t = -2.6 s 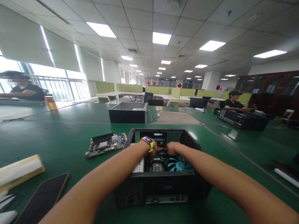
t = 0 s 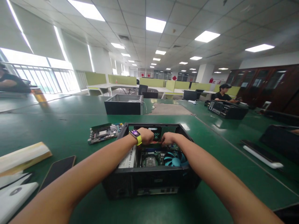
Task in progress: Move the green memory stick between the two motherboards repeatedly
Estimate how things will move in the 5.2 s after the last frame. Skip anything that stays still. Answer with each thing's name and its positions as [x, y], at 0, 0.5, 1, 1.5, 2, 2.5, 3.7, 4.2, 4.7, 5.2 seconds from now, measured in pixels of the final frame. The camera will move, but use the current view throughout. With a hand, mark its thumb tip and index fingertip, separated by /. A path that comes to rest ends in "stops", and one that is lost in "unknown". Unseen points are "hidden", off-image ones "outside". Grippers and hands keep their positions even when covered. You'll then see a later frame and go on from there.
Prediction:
left hand: [147, 143]/[149, 144] [152, 145]/[153, 143] [150, 148]/[153, 146] [150, 151]/[153, 148] [153, 153]/[153, 147] [156, 140]/[156, 139] [160, 135]/[159, 134] stops
right hand: [163, 148]/[162, 144] [168, 148]/[167, 146] [169, 147]/[166, 144] [168, 151]/[167, 145] [164, 146]/[165, 142] [166, 138]/[167, 136] [162, 133]/[165, 133] [162, 133]/[165, 134] stops

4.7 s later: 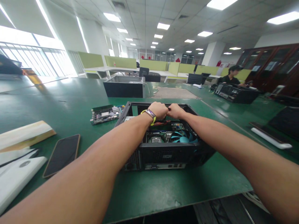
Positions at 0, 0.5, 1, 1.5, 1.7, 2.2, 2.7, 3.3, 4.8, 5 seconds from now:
green memory stick: hidden hidden hidden hidden hidden hidden [167, 104] [166, 112] [162, 122] [162, 122]
left hand: [165, 113]/[164, 112] [165, 113]/[164, 113] [165, 114]/[164, 113] [165, 114]/[164, 114] [166, 114]/[164, 114] [166, 113]/[163, 113] [166, 110]/[163, 110] [163, 117]/[160, 116] [155, 133]/[154, 129] [155, 133]/[152, 128]
right hand: [167, 113]/[169, 115] [166, 114]/[168, 116] [167, 115]/[168, 117] [167, 115]/[169, 117] [167, 115]/[170, 117] [167, 114]/[171, 115] [166, 110]/[171, 112] [164, 116]/[167, 119] [165, 126]/[165, 123] [168, 128]/[166, 126]

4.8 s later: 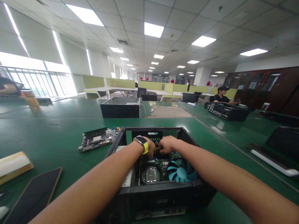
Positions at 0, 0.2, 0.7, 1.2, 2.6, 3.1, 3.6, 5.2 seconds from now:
right hand: [161, 153]/[162, 149] [164, 156]/[163, 152] [166, 155]/[164, 152] [166, 153]/[164, 151] [166, 154]/[164, 151] [166, 155]/[164, 151] [166, 156]/[164, 151] outside

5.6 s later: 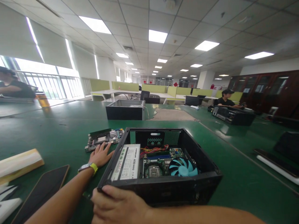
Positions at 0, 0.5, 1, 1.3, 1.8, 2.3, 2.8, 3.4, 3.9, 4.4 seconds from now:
open black computer case with blue fan: [158, 170] [171, 152] [185, 142] [189, 137] [196, 133] [198, 131] [199, 129] stops
loose motherboard: [104, 139] [104, 139] [104, 139] [104, 139] [104, 139] [104, 139] [104, 139] [107, 138] [110, 139] [128, 146]
green memory stick: [87, 196] [127, 161] [148, 144] [156, 137] hidden hidden hidden hidden hidden [175, 147]
right hand: [101, 222]/[100, 215] [130, 173]/[129, 170] [152, 155]/[151, 153] [161, 148]/[160, 147] [173, 145]/[172, 144] [183, 143]/[182, 142] [190, 142]/[188, 140] [193, 140]/[191, 139] [191, 141]/[190, 139] [171, 151]/[170, 145]

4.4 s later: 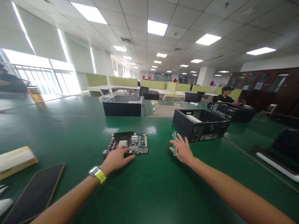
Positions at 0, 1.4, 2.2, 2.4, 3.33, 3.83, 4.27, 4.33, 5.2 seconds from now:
open black computer case with blue fan: [200, 125] [200, 125] [200, 125] [200, 125] [199, 124] [188, 131] [167, 152] [166, 153] [164, 157]
loose motherboard: [127, 144] [152, 171] [151, 169] [151, 169] [87, 137] stops
green memory stick: [175, 144] [166, 155] [167, 153] [174, 149] [179, 136] [182, 130] [144, 156] [145, 154] hidden
left hand: [135, 155]/[131, 151] [145, 165]/[142, 152] [175, 197]/[171, 176] [173, 185]/[169, 178] [99, 141]/[95, 139] [126, 130]/[124, 125] [155, 116]/[155, 109] [159, 117]/[160, 110] [153, 145]/[157, 145]
right hand: [172, 148]/[170, 142] [161, 157]/[161, 154] [162, 155]/[162, 152] [168, 148]/[168, 149] [190, 122]/[196, 121] [175, 129]/[183, 129] [126, 172]/[145, 154] [127, 175]/[144, 153] [169, 143]/[167, 141]

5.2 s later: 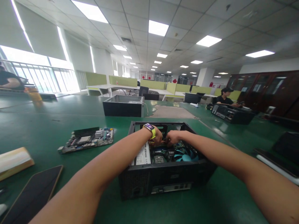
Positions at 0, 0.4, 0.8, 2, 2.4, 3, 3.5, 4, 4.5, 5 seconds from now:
open black computer case with blue fan: [167, 162] [167, 162] [167, 162] [167, 162] [165, 154] [179, 141] [190, 131] [197, 125] stops
green memory stick: hidden hidden hidden [150, 138] [138, 164] [142, 168] [163, 141] [185, 132] [190, 131] [189, 130]
left hand: [155, 147]/[159, 148] [155, 153]/[154, 149] [155, 152]/[155, 148] [131, 109]/[131, 111] [114, 138]/[107, 135] [115, 140]/[109, 138] stops
right hand: [170, 145]/[168, 143] [171, 145]/[170, 143] [171, 143]/[170, 141] [151, 135]/[150, 131] [109, 212]/[114, 196] [143, 161]/[142, 157] [167, 137]/[165, 136] [187, 132]/[185, 131] [192, 130]/[190, 129] [191, 130]/[189, 129]

